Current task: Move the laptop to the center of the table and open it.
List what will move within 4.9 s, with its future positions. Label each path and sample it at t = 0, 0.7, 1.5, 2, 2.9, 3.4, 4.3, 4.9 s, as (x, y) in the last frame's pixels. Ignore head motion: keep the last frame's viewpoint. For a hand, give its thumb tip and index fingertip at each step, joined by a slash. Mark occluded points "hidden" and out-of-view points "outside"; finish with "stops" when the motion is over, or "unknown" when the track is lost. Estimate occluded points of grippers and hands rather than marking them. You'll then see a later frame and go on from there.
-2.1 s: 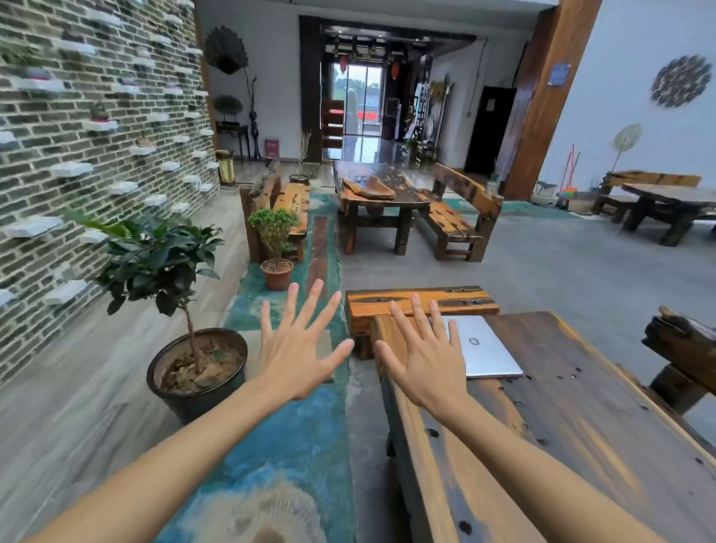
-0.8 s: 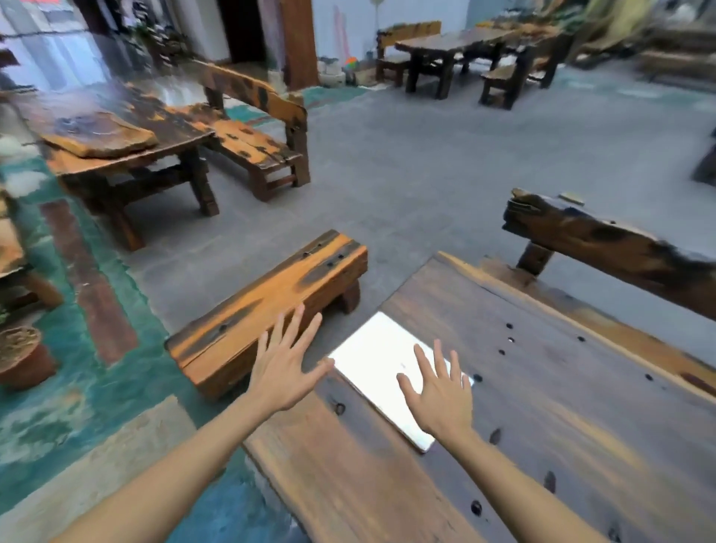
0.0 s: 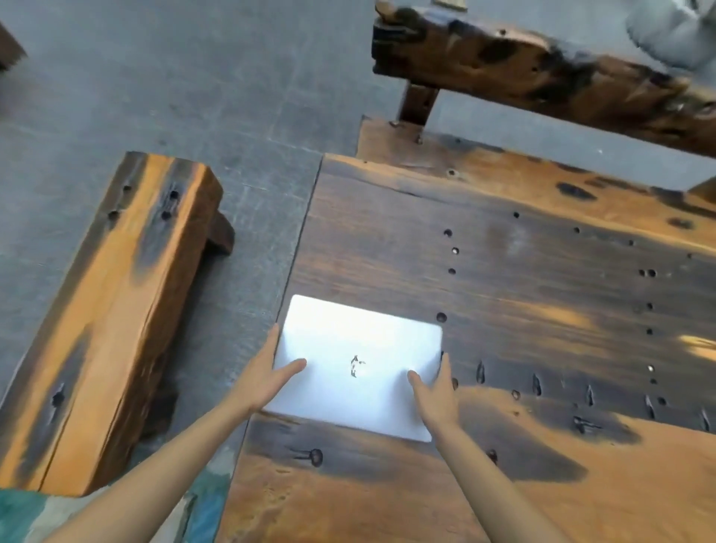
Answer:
silver HP laptop: (358, 366) (355, 370) (348, 399) (378, 439) outside outside outside outside
left hand: (307, 360)/(275, 323) (279, 362)/(281, 328) (265, 396)/(261, 349) (286, 430)/(288, 372) outside/(507, 493) outside outside outside
right hand: (410, 371)/(448, 354) (421, 382)/(434, 365) (426, 405)/(437, 380) (468, 469)/(480, 441) outside outside outside outside

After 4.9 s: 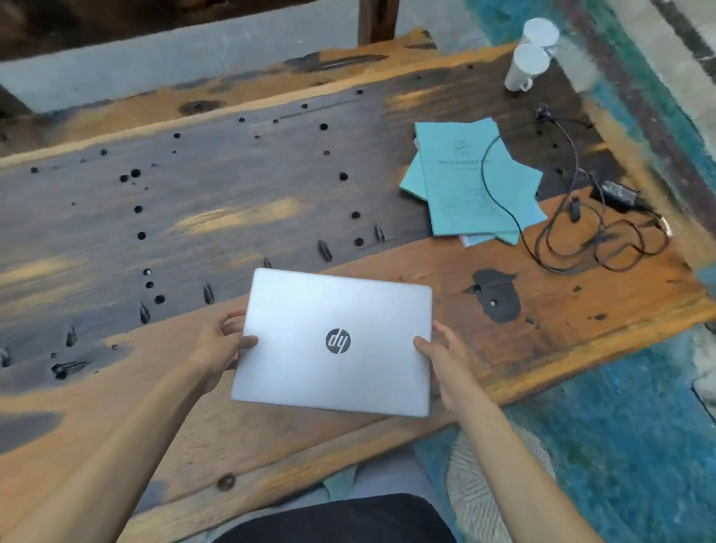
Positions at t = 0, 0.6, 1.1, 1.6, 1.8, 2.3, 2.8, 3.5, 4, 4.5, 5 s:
silver HP laptop: (337, 340) (339, 300) (340, 291) (337, 289) (336, 289) (333, 291) (334, 293) (328, 292) (328, 296) (328, 298) (324, 302)
left hand: (253, 340)/(250, 316) (269, 329)/(259, 304) (272, 323)/(261, 301) (269, 321)/(262, 294) (269, 322)/(269, 293) (264, 326)/(267, 302) (269, 323)/(260, 305) (236, 358)/(259, 345) (210, 391)/(255, 358) (219, 392)/(261, 357) (262, 372)/(267, 351)
right hand: (415, 341)/(425, 325) (402, 277)/(399, 262) (401, 266)/(401, 251) (400, 268)/(390, 255) (400, 265)/(392, 258) (396, 270)/(392, 265) (398, 269)/(397, 264) (349, 312)/(350, 272) (335, 356)/(305, 308) (336, 355)/(307, 312) (335, 333)/(298, 304)

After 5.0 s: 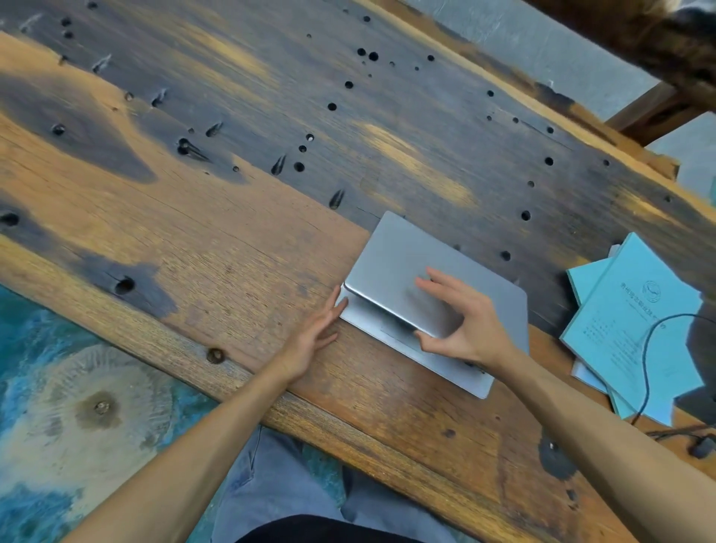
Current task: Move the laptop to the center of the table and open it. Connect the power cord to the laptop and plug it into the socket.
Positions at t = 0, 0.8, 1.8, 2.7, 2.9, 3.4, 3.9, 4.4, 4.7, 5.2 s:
silver HP laptop: (434, 300) (433, 299) (449, 271) (452, 264) (453, 262) stops
left hand: (335, 304)/(344, 289) (372, 354)/(374, 307) (387, 378)/(395, 324) (385, 375)/(393, 323) (385, 366)/(397, 320) (436, 366)/(433, 309) (487, 445)/(506, 383) outside/(607, 472) (665, 514)/(674, 455) outside
right hand: (421, 335)/(417, 281) (452, 304)/(456, 289) (508, 188)/(532, 153) (516, 165)/(537, 133) (524, 182)/(544, 147) (573, 344)/(606, 307) (603, 487)/(652, 460) outside outside outside

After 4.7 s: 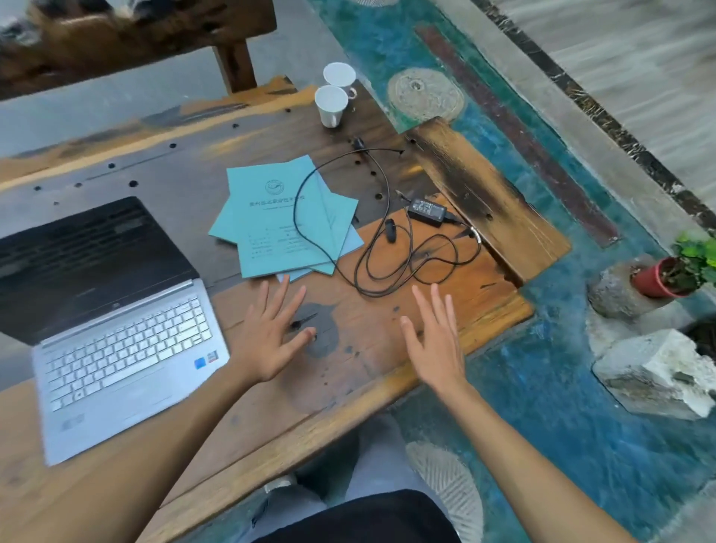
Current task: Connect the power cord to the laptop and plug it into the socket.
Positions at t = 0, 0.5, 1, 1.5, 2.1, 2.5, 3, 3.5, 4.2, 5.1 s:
black power cord with adapter: (397, 230) (397, 230) (383, 249) (385, 268) (376, 250) (360, 244) (331, 291) (304, 303) (355, 276) (311, 321)
left hand: (311, 327)/(301, 285) (348, 173)/(332, 159) (355, 133)/(352, 153) (373, 143)/(365, 151) (330, 128)/(324, 138) (238, 145)/(236, 153) (93, 270)/(90, 289) (82, 306)/(85, 310) (174, 273)/(185, 271) (124, 374)/(135, 361)
right hand: (405, 319)/(418, 285) (424, 187)/(428, 172) (397, 149)/(394, 154) (392, 149)/(387, 152) (404, 125)/(396, 135) (379, 115)/(375, 121) (307, 160)/(297, 170) (241, 211)/(239, 211) (189, 286)/(192, 270) (179, 326)/(170, 325)

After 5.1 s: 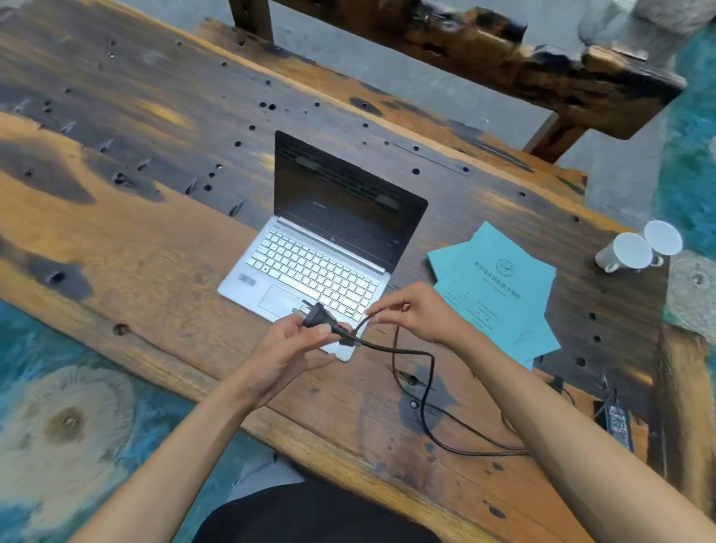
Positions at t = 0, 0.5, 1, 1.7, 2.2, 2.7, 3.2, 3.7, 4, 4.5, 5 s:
black power cord with adapter: (436, 403) (442, 412) (477, 435) (489, 437) (493, 426) (495, 425) (494, 428) (488, 432) (494, 430) (494, 428) (513, 429)
left hand: (329, 330)/(338, 325) (307, 295)/(310, 296) (332, 276)/(336, 274) (369, 290)/(364, 269) (371, 291)/(365, 267) (372, 291)/(368, 265) (372, 292)/(365, 269) (366, 296)/(355, 291) (369, 295)/(369, 283) (367, 293)/(367, 275) (370, 292)/(369, 271)
right hand: (371, 319)/(366, 311) (483, 275)/(472, 272) (488, 298)/(477, 295) (394, 296)/(399, 285) (402, 293)/(405, 285) (400, 294)/(405, 287) (399, 295)/(404, 290) (395, 295)/(400, 289) (383, 291)/(399, 289) (376, 306)/(395, 293) (386, 297)/(397, 287)

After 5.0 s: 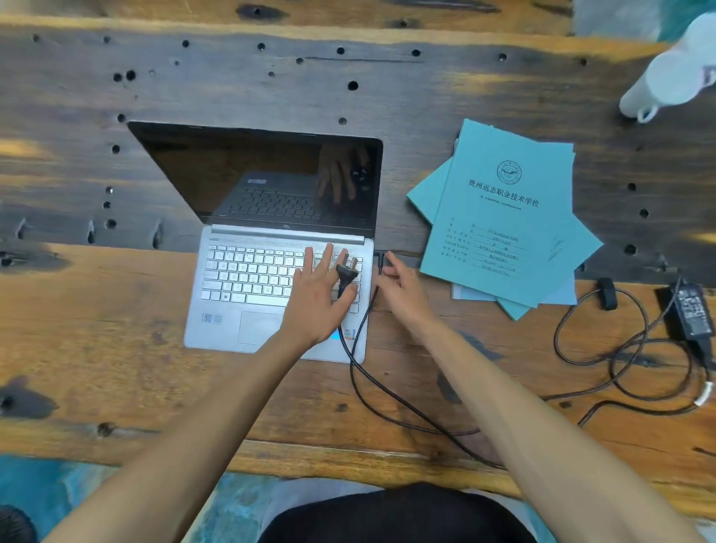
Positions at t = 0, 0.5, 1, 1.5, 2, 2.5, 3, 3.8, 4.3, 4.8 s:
black power cord with adapter: (582, 386) (590, 425) (587, 448) outside outside (713, 359) (699, 356) outside outside outside
left hand: (355, 282)/(345, 252) (369, 314)/(374, 283) (489, 420)/(480, 428) (582, 467)/(568, 469) outside outside (688, 332)/(715, 317) outside outside outside
right hand: (377, 275)/(386, 253) (370, 297)/(376, 286) outside/(676, 347) outside outside outside outside outside outside outside

